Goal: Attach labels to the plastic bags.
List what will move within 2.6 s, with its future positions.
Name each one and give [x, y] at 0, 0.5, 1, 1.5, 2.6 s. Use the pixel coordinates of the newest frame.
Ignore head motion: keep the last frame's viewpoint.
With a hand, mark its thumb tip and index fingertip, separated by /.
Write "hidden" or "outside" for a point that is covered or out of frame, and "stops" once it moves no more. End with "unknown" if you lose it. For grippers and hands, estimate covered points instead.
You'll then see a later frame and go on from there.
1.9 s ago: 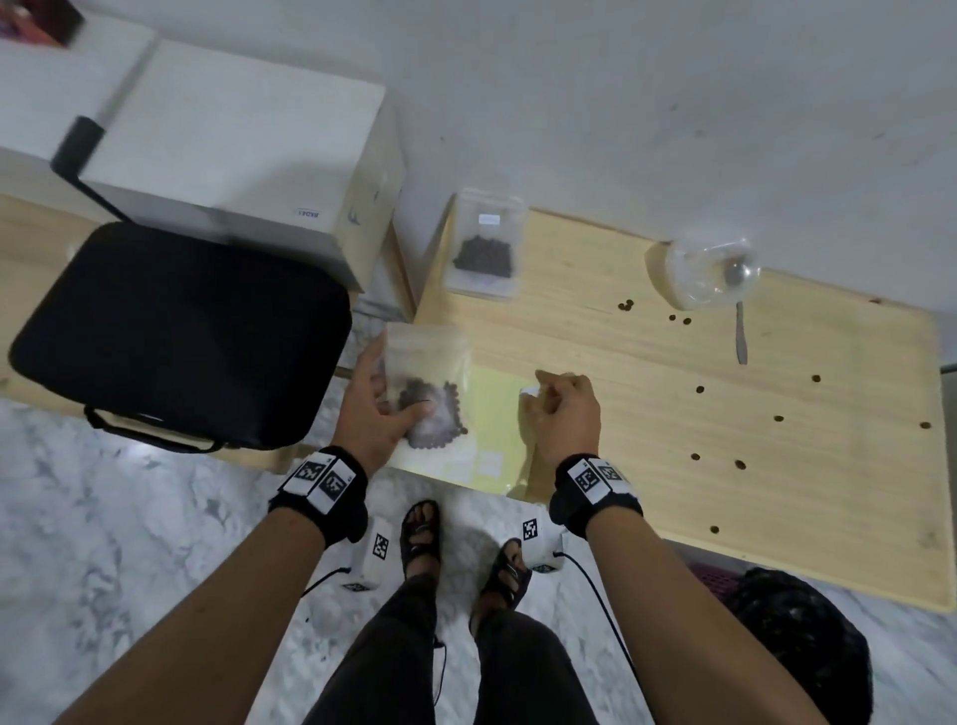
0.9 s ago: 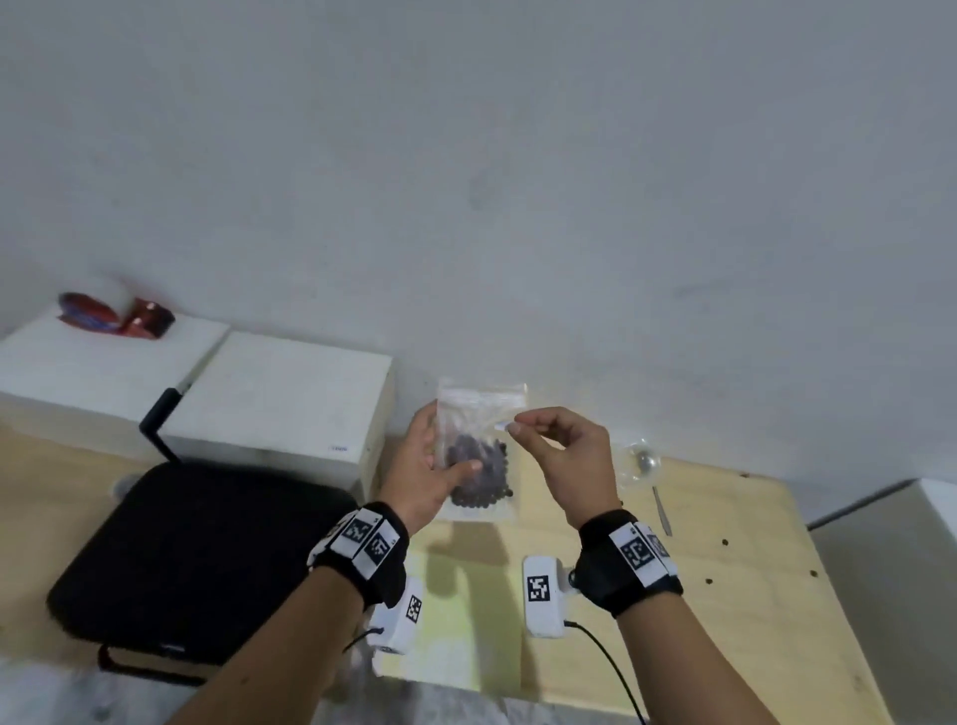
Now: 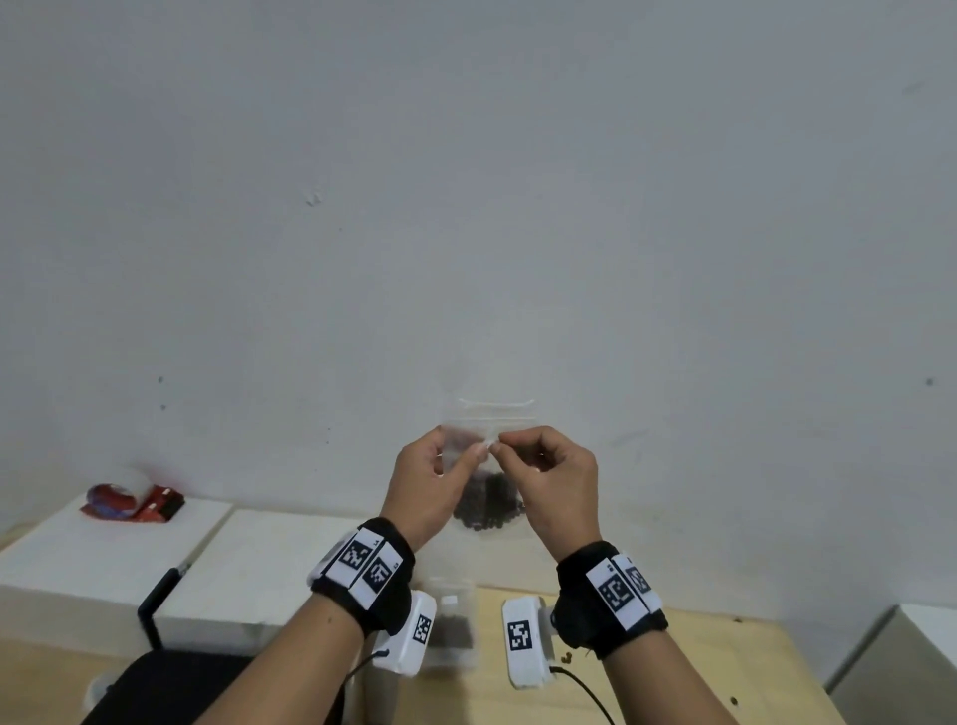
clear zip bag of dark granules: [492, 472] [496, 470] [488, 488] [473, 544] [449, 608]
small white sticker label: [489, 444] [495, 439] [490, 456] [474, 519] [451, 590]
left hand: [482, 445]/[483, 441] [484, 435]/[485, 436] [481, 458]/[473, 450] [466, 566]/[435, 501] [441, 643]/[417, 583]
right hand: [496, 448]/[503, 445] [506, 440]/[509, 449] [497, 482]/[496, 482] [484, 580]/[509, 511] [462, 630]/[477, 590]

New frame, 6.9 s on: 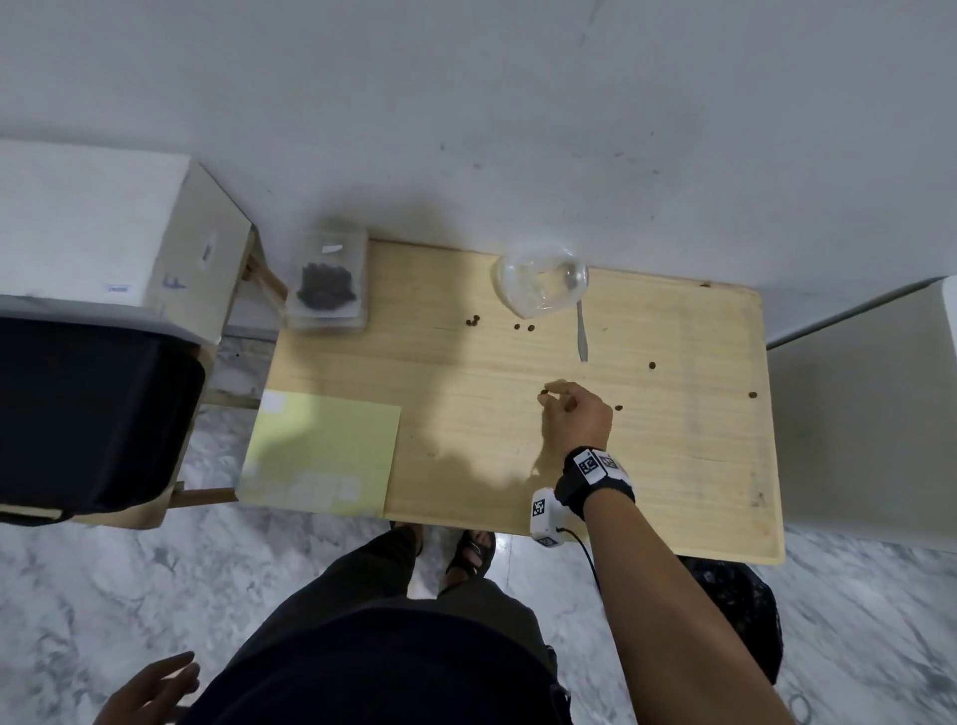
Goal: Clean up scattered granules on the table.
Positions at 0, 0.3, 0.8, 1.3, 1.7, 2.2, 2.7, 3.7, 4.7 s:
left hand: [189, 681]/[196, 661] [198, 616]/[202, 609] [171, 615]/[176, 606] [161, 612]/[166, 604] [168, 595]/[176, 588] [179, 598]/[184, 594] [179, 606]/[181, 603] [179, 591]/[183, 588] [187, 574]/[193, 570]
right hand: [546, 395]/[546, 392] [551, 386]/[548, 397] [487, 317]/[480, 329] [462, 310]/[481, 320] [476, 332]/[486, 324] [503, 338]/[492, 354] [474, 341]/[480, 343] [479, 320]/[471, 323] [538, 330]/[534, 341]

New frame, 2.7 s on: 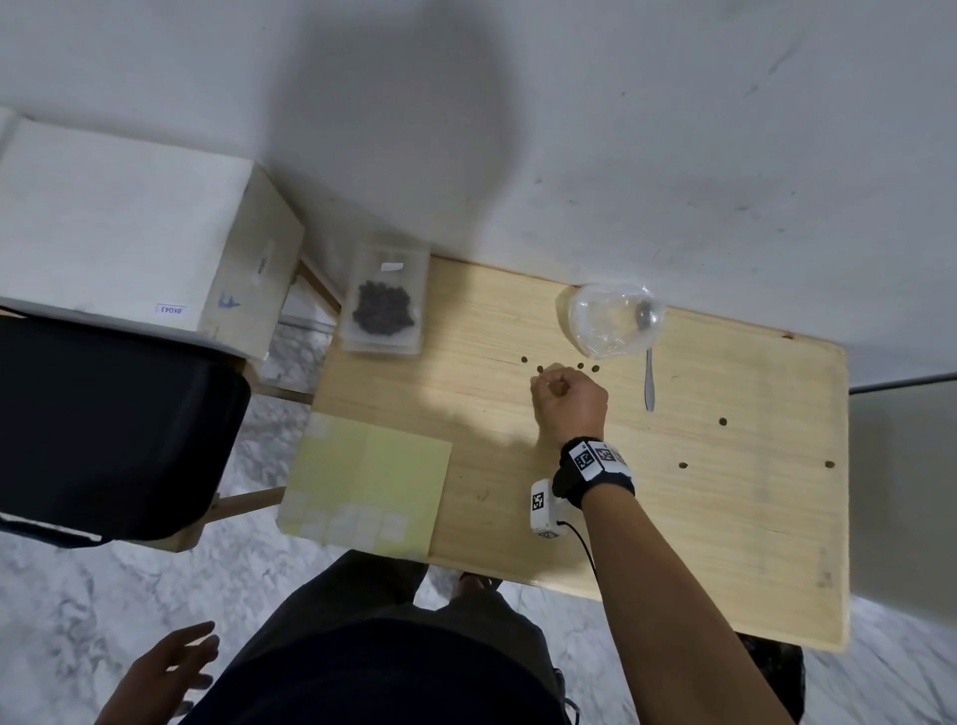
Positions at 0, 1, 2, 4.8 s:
left hand: [215, 636]/[217, 630] [216, 620]/[219, 614] [224, 602]/[230, 596] [337, 646]/[343, 626]
right hand: [536, 379]/[541, 381] [544, 357]/[535, 359] [607, 374]/[601, 385] [847, 464]/[842, 466]

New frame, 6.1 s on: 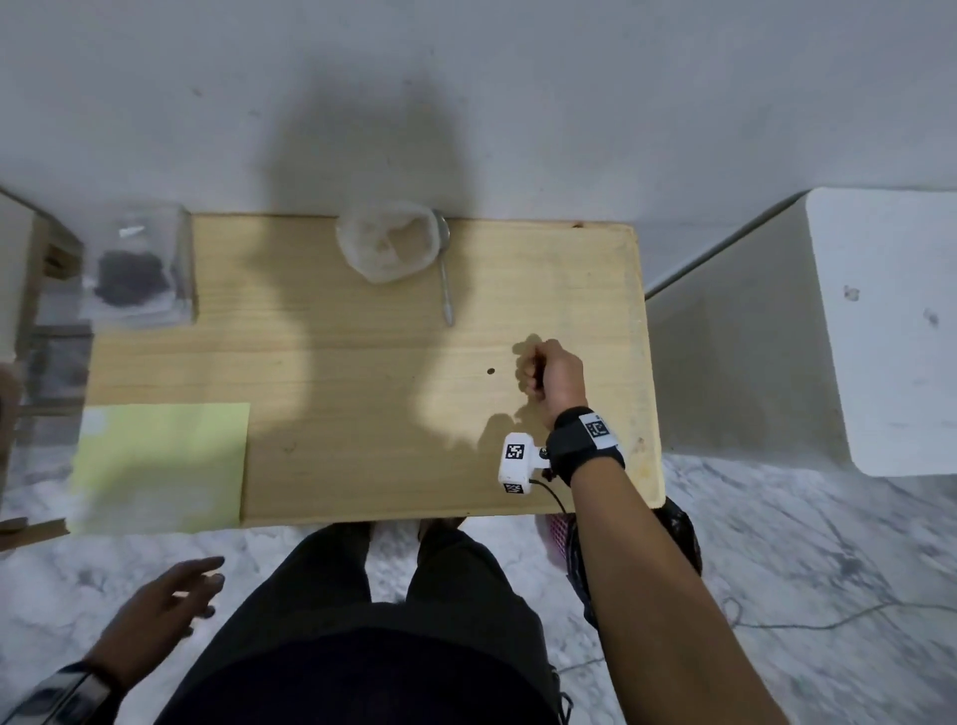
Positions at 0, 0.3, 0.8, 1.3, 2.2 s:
clear plastic container: [389, 241] [389, 241] [391, 237] [403, 246] [701, 518]
handful of dark granules: [540, 371] hidden hidden hidden [765, 679]
left hand: [217, 581]/[227, 567] [286, 384]/[293, 373] [387, 249]/[334, 204] [396, 264]/[365, 224] [699, 547]/[679, 479]
right hand: [537, 356]/[519, 361] [501, 373]/[499, 372] [483, 375]/[492, 367] [495, 368]/[497, 376] [766, 660]/[764, 654]

